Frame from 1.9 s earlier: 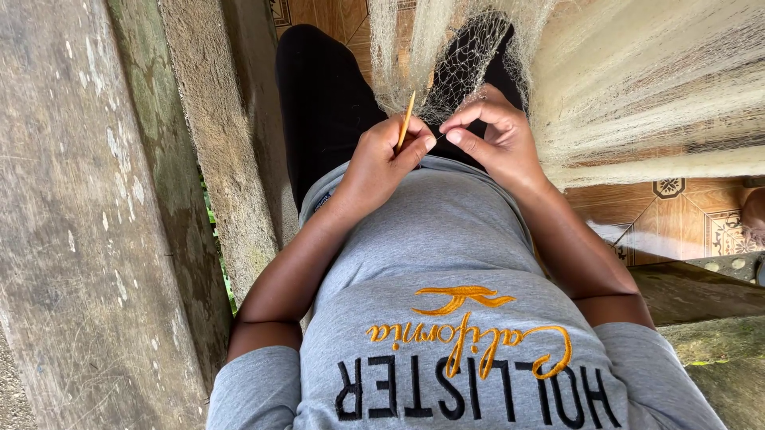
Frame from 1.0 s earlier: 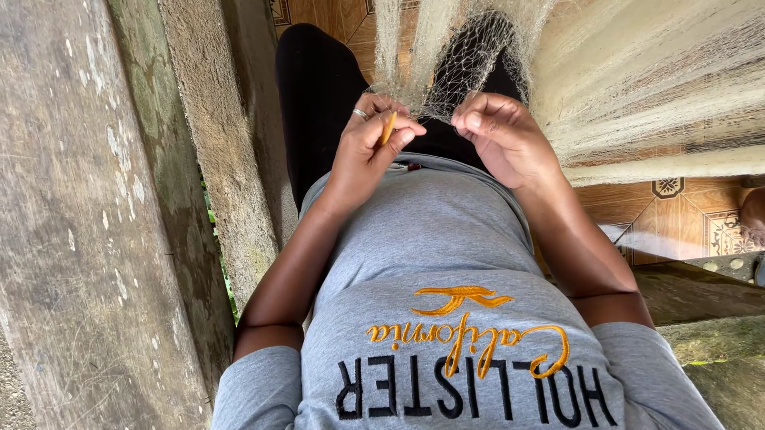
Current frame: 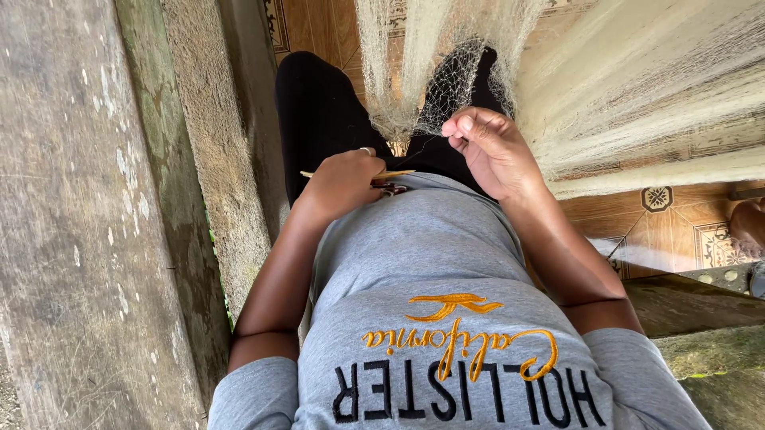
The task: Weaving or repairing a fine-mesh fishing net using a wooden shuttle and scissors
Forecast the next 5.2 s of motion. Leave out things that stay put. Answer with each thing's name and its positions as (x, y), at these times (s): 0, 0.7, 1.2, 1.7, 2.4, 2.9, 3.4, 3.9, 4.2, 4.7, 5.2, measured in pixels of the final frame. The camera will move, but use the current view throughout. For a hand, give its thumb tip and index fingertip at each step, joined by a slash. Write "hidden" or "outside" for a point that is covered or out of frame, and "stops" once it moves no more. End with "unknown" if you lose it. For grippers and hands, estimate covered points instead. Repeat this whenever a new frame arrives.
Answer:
wooden netting shuttle: (382, 176) (350, 161) (391, 148) (380, 125) (387, 132) (395, 134) (398, 130) (395, 131) (395, 141) (390, 128) (391, 126)
scissors with white and purple handles: (392, 189) (361, 190) (423, 142) (398, 122) (414, 130) (420, 132) (423, 130) (420, 128) (424, 136) (413, 133) (415, 133)
fine-mesh white fishing net: (454, 74) (460, 17) (468, 6) (458, 23) (457, 39) (454, 50) (455, 54) (454, 58) (454, 58) (449, 55) (448, 57)
left hand: (379, 193)/(377, 178) (357, 192)/(374, 179) (434, 174)/(431, 131) (434, 138)/(408, 104) (431, 149)/(421, 123) (426, 150)/(424, 124) (425, 156)/(426, 125) (424, 154)/(425, 123) (433, 163)/(427, 130) (425, 154)/(422, 130) (427, 152)/(422, 127)
right hand: (460, 121)/(455, 128) (459, 104)/(447, 102) (461, 102)/(446, 100) (451, 126)/(427, 111) (439, 147)/(430, 125) (430, 148)/(432, 139) (429, 158)/(432, 151) (437, 163)/(439, 156) (435, 163)/(435, 157) stops

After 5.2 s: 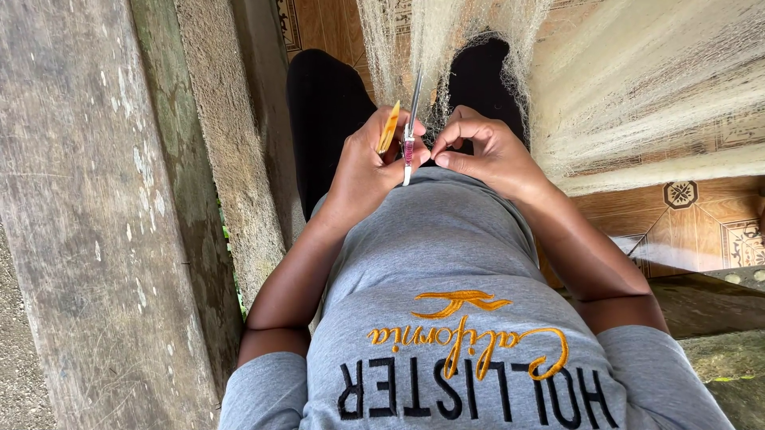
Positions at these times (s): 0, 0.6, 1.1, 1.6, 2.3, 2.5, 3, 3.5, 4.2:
wooden netting shuttle: (390, 128) (406, 172) (369, 171) (398, 189) (385, 180) (387, 182) (394, 183) stops
scissors with white and purple handles: (409, 135) (411, 168) (384, 171) (417, 183) (403, 171) (404, 173) (411, 169) stops
left hand: (427, 153)/(421, 128) (407, 196)/(409, 163) (369, 231)/(405, 175) (418, 210)/(424, 171) (390, 186)/(402, 158) (390, 186)/(404, 158) (404, 183)/(412, 158) (408, 180)/(414, 156) (407, 186)/(413, 160)
right hand: (433, 161)/(434, 153) (466, 129)/(462, 131) (460, 156)/(460, 155) (464, 144)/(462, 142) (467, 149)/(468, 152) (463, 152)/(466, 153) (457, 156)/(464, 161) stops

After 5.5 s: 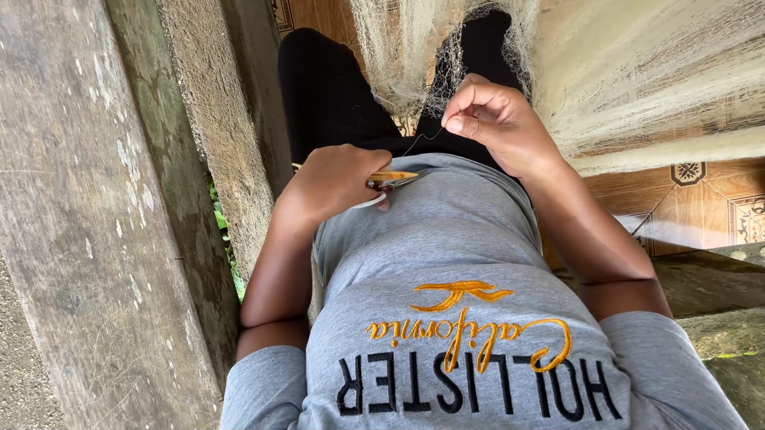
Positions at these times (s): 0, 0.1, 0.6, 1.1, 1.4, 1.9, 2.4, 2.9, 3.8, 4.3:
wooden netting shuttle: (386, 176) (396, 167) (414, 154) (421, 154) (421, 151) (436, 153) (416, 151) (420, 160) (281, 145) (111, 172)
scissors with white and purple handles: (385, 186) (391, 178) (414, 170) (412, 174) (411, 170) (421, 169) (415, 170) (409, 169) (397, 165) (397, 165)
left hand: (392, 205)/(369, 182) (401, 199)/(383, 172) (420, 181)/(409, 163) (425, 191)/(419, 154) (425, 186)/(419, 159) (414, 159)/(423, 138) (410, 182)/(410, 178) (407, 148)/(408, 148) (306, 162)/(287, 138) (155, 178)/(202, 176)
right hand: (447, 121)/(449, 123) (445, 122)/(447, 123) (444, 119)/(447, 122) (443, 129)/(442, 123) (443, 131)/(442, 125) (440, 133)/(439, 125) (438, 147)/(438, 142) (442, 134)/(443, 127) (452, 143)/(447, 133) (451, 138)/(449, 134)

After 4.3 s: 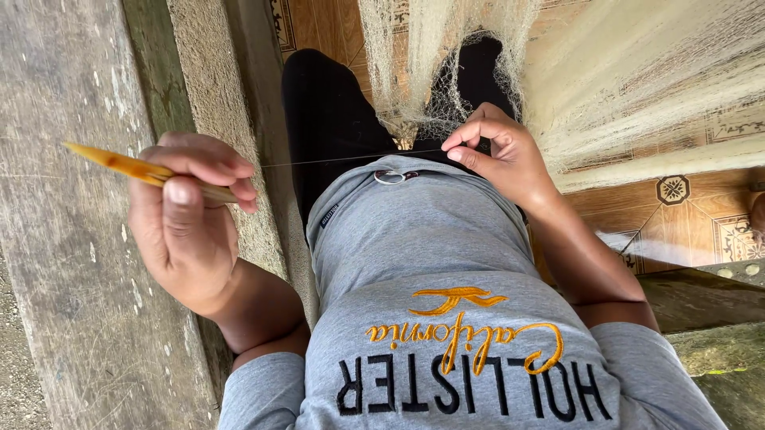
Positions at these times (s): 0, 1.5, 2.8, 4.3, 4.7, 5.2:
wooden netting shuttle: (137, 170) (223, 154) (367, 167) (350, 156) (350, 135) (369, 210)
left hand: (178, 176)/(219, 176) (238, 167)/(229, 135) (369, 175)/(354, 194) (351, 173)/(357, 156) (345, 154)/(353, 133) (391, 212)/(394, 213)
right hand: (448, 151)/(446, 146) (463, 152)/(465, 154) (450, 124)/(452, 119) (453, 122)/(455, 119) (462, 125)/(464, 124) (459, 118)/(467, 113)

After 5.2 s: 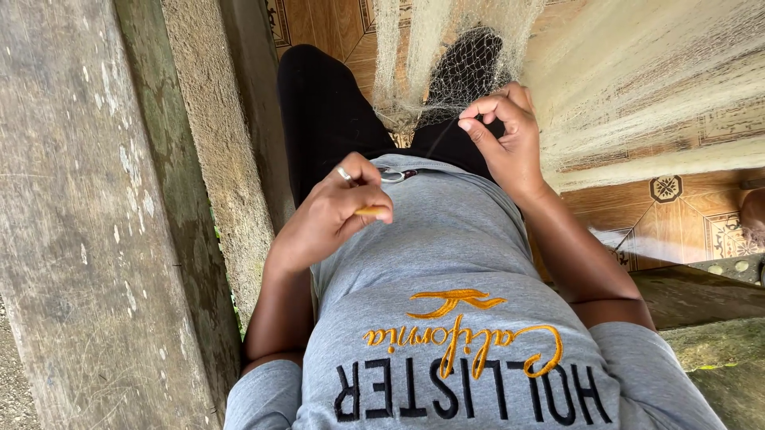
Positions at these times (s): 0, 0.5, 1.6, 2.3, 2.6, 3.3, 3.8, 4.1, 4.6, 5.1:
wooden netting shuttle: (369, 211) (403, 128) (410, 139) (408, 117) (403, 113) (431, 155) (441, 157) (447, 161) (401, 142) (419, 144)
left hand: (391, 214)/(394, 215) (422, 141)/(436, 123) (444, 140)/(446, 124) (444, 130)/(444, 130) (439, 127)/(439, 127) (446, 168)/(445, 163) (454, 169)/(451, 166) (456, 170)/(453, 168) (437, 144)/(448, 132) (461, 157)/(456, 142)
right hand: (459, 119)/(467, 113) (452, 125)/(457, 121) (457, 147)/(460, 138) (451, 153)/(457, 144) (450, 153)/(456, 142) (452, 150)/(455, 140) (454, 159)/(456, 146) (455, 160)/(458, 147) (477, 148)/(479, 142) (449, 160)/(456, 153)

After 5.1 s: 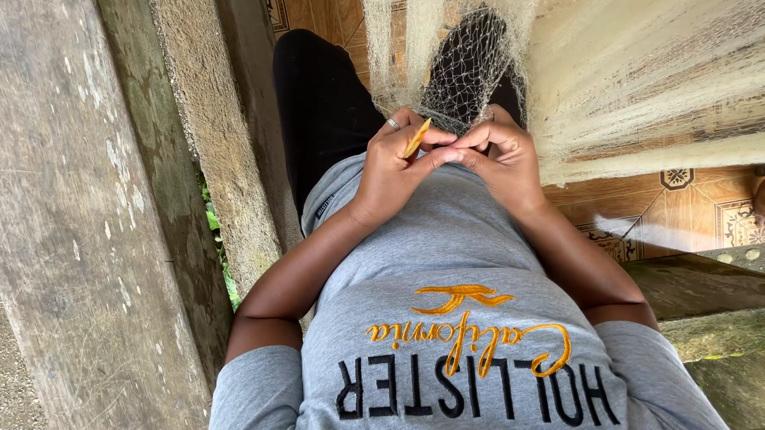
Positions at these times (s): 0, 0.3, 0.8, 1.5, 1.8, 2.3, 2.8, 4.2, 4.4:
wooden netting shuttle: (416, 139) (410, 127) (387, 124) (386, 126) (387, 126) (358, 117) (389, 132) (456, 162) (401, 138)
left hand: (460, 152)/(455, 136) (447, 140)/(448, 139) (430, 138)/(434, 136) (416, 135)/(412, 131) (404, 141)/(399, 136) (395, 131)/(392, 133) (401, 148)/(401, 147) (442, 172)/(443, 167) (386, 158)/(386, 156)
right hand: (449, 154)/(455, 146) (458, 150)/(463, 144) (463, 143)/(462, 139) (482, 134)/(473, 137) (483, 130)/(480, 127) (514, 93)/(516, 91) (487, 104)/(491, 99) (479, 112)/(480, 111) (489, 103)/(492, 102)

